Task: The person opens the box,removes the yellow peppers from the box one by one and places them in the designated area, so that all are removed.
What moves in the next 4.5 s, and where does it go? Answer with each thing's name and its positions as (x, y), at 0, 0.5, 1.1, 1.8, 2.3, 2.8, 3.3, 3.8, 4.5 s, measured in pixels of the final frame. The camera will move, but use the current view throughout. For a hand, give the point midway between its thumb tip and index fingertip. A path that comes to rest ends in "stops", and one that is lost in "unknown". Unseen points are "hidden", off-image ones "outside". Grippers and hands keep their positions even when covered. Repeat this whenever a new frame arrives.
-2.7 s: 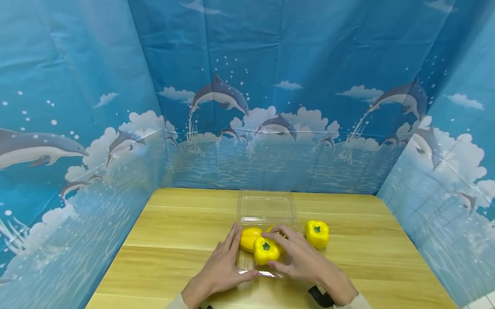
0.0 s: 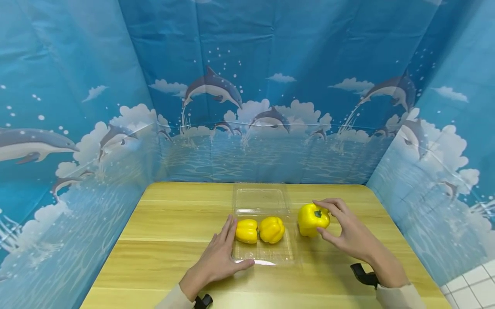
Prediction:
yellow bell pepper: (315, 217) (327, 218) (334, 218) (338, 221) (338, 225) (337, 229) stops
right hand: (323, 215) (335, 214) (342, 213) (347, 215) (345, 221) stops

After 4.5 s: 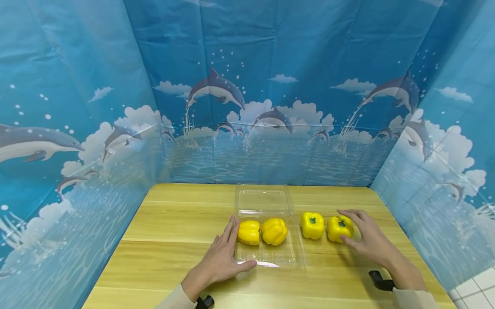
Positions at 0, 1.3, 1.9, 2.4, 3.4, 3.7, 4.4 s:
right hand: (345, 225) (331, 221) (314, 224) (301, 227) (279, 230) (275, 232) (274, 236)

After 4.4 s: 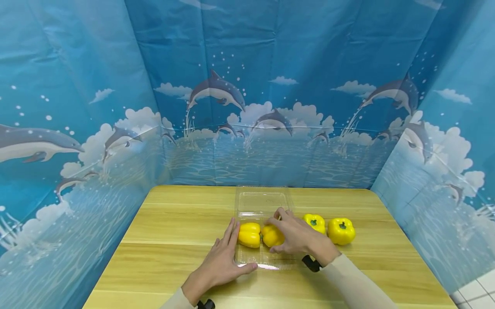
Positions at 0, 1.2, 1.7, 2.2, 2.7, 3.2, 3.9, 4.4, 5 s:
yellow bell pepper: (273, 235) (273, 239) (274, 240) (276, 240) (276, 241) (276, 239) (276, 239) (278, 238) (285, 237)
right hand: (275, 238) (278, 241) (277, 242) (277, 240) (277, 239) (278, 238) (281, 238) (284, 236) (293, 236)

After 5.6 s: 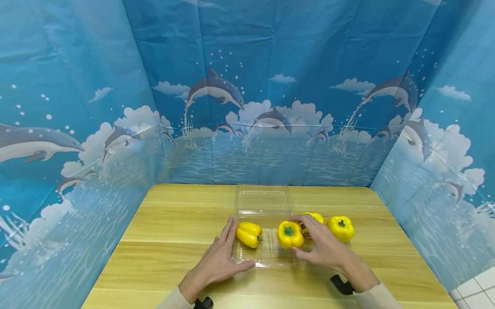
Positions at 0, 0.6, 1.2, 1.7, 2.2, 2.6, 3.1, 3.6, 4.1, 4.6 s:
yellow bell pepper: (290, 234) (297, 234) (302, 235) (307, 236) (314, 238) (318, 240) (319, 245) (318, 251) stops
right hand: (299, 234) (304, 234) (310, 235) (315, 235) (321, 237) (327, 239) (328, 245) (326, 251) stops

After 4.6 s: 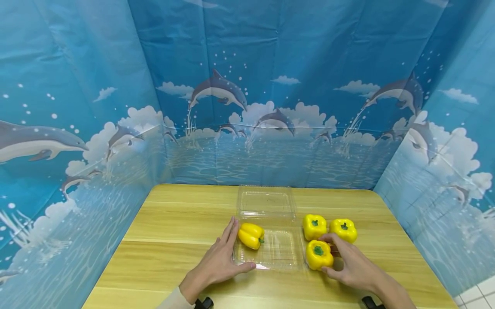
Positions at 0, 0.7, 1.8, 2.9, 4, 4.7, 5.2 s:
right hand: (326, 254) (327, 252) (324, 243) (294, 234) (275, 228) (266, 231) (262, 231)

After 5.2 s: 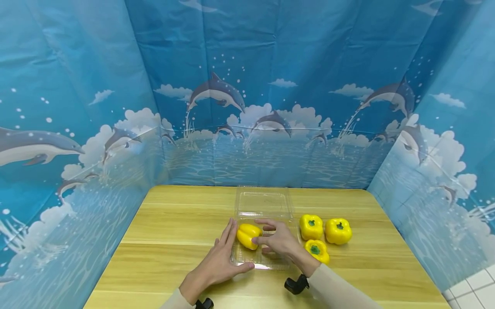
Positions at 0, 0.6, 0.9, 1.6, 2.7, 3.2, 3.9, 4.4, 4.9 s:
yellow bell pepper: (249, 236) (249, 236) (249, 237) (250, 238) (253, 238) (255, 238) (260, 236) (269, 234) (277, 233)
right hand: (260, 231) (258, 233) (259, 234) (259, 234) (263, 234) (264, 235) (270, 233) (278, 230) (286, 227)

